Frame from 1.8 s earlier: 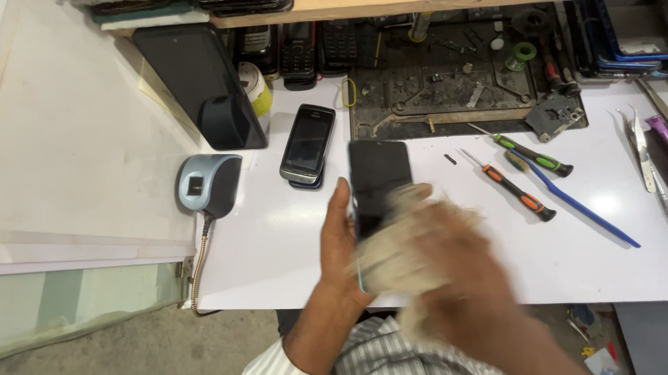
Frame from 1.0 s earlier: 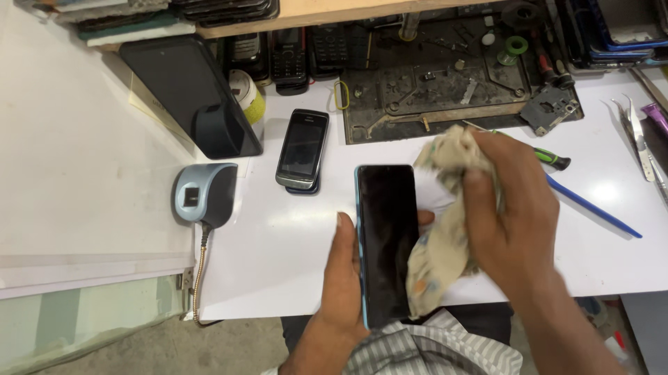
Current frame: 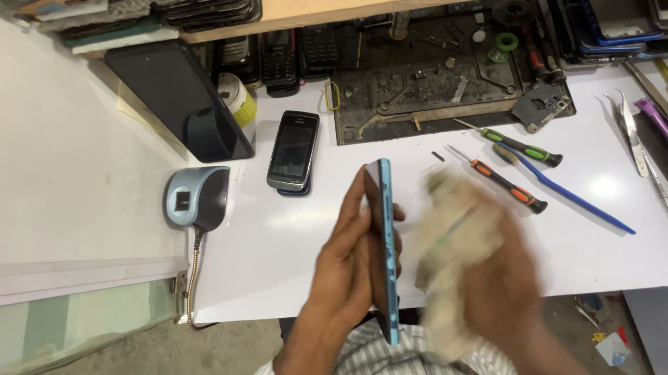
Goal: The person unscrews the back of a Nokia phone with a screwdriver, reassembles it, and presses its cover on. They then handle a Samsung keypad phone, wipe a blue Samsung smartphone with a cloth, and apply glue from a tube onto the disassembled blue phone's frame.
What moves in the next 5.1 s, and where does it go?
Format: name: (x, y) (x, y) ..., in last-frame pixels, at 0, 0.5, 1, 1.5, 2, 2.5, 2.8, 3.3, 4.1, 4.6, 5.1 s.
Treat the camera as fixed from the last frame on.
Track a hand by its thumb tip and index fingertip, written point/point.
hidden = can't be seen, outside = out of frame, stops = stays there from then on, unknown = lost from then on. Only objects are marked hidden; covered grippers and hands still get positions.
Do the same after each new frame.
blue Samsung smartphone body: (384, 250) (369, 304) (381, 299) (377, 250) (380, 216) (395, 215) (397, 216) (382, 212) (393, 208) (390, 205) (327, 232)
blue phone back cover: (392, 250) (375, 309) (390, 293) (383, 250) (390, 209) (408, 207) (421, 196) (433, 181) (445, 190) (445, 190) (401, 184)
beige patterned cloth: (451, 250) (373, 246) (522, 237) outside hidden hidden hidden hidden hidden hidden hidden
left hand: (358, 214)/(376, 182) (345, 230)/(401, 211) (360, 262)/(416, 250) (335, 207)/(401, 200) (353, 194)/(397, 184) (388, 198)/(400, 182) (387, 193)/(400, 185) (369, 188)/(374, 186) (333, 191)/(407, 158) (371, 225)/(388, 218) (308, 244)/(318, 223)
right hand: (468, 231)/(460, 199) (373, 236)/(362, 184) (553, 183)/(580, 158) (645, 157)/outside (421, 289)/(432, 225) (441, 286)/(446, 231) (470, 265)/(451, 233) (464, 247)/(476, 210) (465, 264)/(445, 262) (465, 260)/(452, 279) (410, 222)/(453, 173)

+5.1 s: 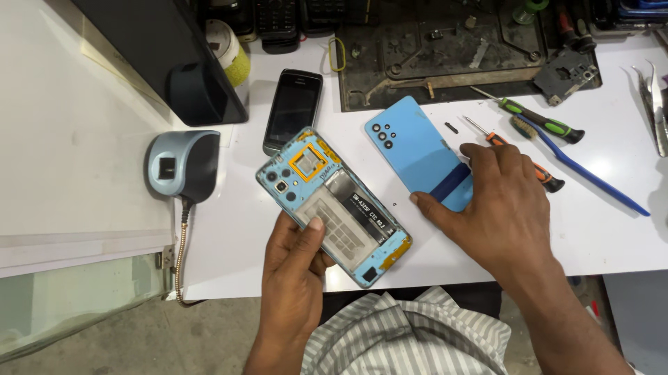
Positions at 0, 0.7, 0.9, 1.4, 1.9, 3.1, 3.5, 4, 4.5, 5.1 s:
blue Samsung smartphone body: (334, 207) (368, 213) (373, 235) (354, 226) (366, 225) (386, 236) (440, 205) (432, 195) stops
blue phone back cover: (424, 158) (433, 183) (408, 200) (436, 180) (433, 185) (461, 145) stops
white and blue glue tube: hidden hidden hidden hidden hidden hidden (571, 179) (497, 230) (472, 275) (501, 251)
small white glue cap: hidden hidden hidden hidden hidden hidden (491, 163) (440, 234) (421, 281) (350, 253)
orange and black screwdriver: (530, 167) (530, 167) (530, 167) (530, 167) (530, 167) (530, 167) (533, 136) stops
left hand: (314, 220)/(324, 198) (343, 223)/(359, 200) (357, 225)/(372, 202) (344, 222)/(349, 198) (372, 224)/(373, 193) (376, 247)/(365, 224) (428, 244)/(435, 227) (442, 260)/(428, 230) (419, 263)/(403, 282) (337, 239)/(352, 257)
right hand: (421, 199)/(470, 149) (485, 181)/(473, 177) (460, 194)/(445, 186) (461, 181)/(470, 161) (458, 183)/(469, 163) unknown

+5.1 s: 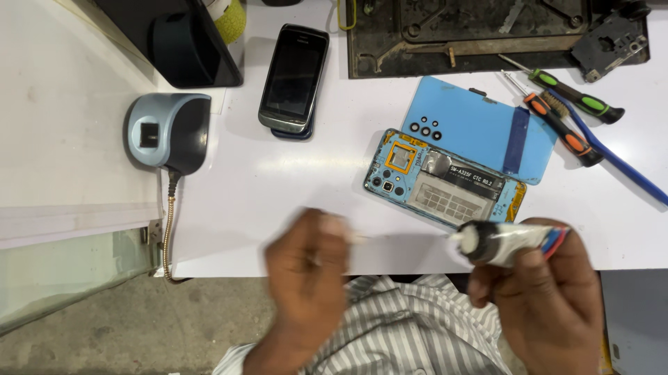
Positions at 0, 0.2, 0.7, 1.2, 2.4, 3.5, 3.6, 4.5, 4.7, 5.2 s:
white and blue glue tube: (514, 243) (511, 233) (490, 236) (489, 252) (445, 181) (437, 176) (438, 177) (447, 182) (452, 184) (465, 188)
small white glue cap: (353, 239) (303, 237) (373, 244) hidden hidden hidden hidden hidden hidden hidden
left hand: (340, 224)/(355, 242) (296, 201)/(313, 226) (419, 246)/(419, 231) (407, 247)/(401, 259) (372, 206)/(355, 157) (366, 202)/(350, 157) (366, 201)/(350, 158) (360, 194)/(349, 160) stops
right hand: (534, 255)/(516, 228) (542, 241)/(512, 223) (518, 241)/(488, 223) (514, 259)/(502, 237) (444, 188)/(467, 184) (435, 179)/(455, 178) (436, 180)/(456, 179) (443, 187)/(465, 188) (449, 188)/(470, 189) (460, 194)/(482, 197)

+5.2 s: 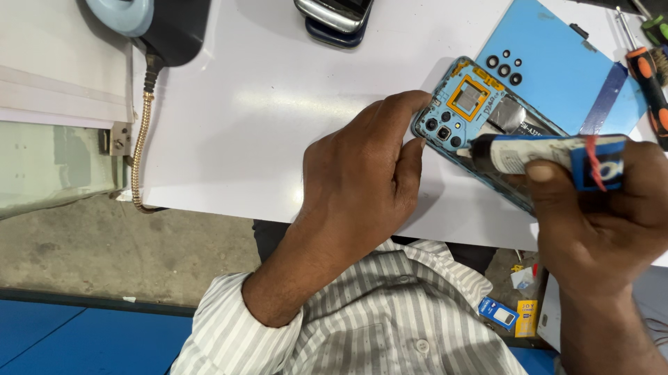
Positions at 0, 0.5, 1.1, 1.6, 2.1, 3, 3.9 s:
white and blue glue tube: (545, 158) (580, 171) (648, 251) (630, 264) (640, 272) (655, 255) outside
left hand: (414, 143)/(420, 98) (416, 143)/(421, 99) (420, 154)/(421, 107) (422, 157)/(418, 117) (422, 158)/(420, 120) (424, 159)/(422, 121) (424, 148)/(421, 113)
right hand: (539, 164)/(563, 172) (583, 178)/(591, 161) (647, 255)/(640, 246) (616, 275)/(632, 276) (624, 278)/(642, 280) (643, 258)/(660, 268) outside

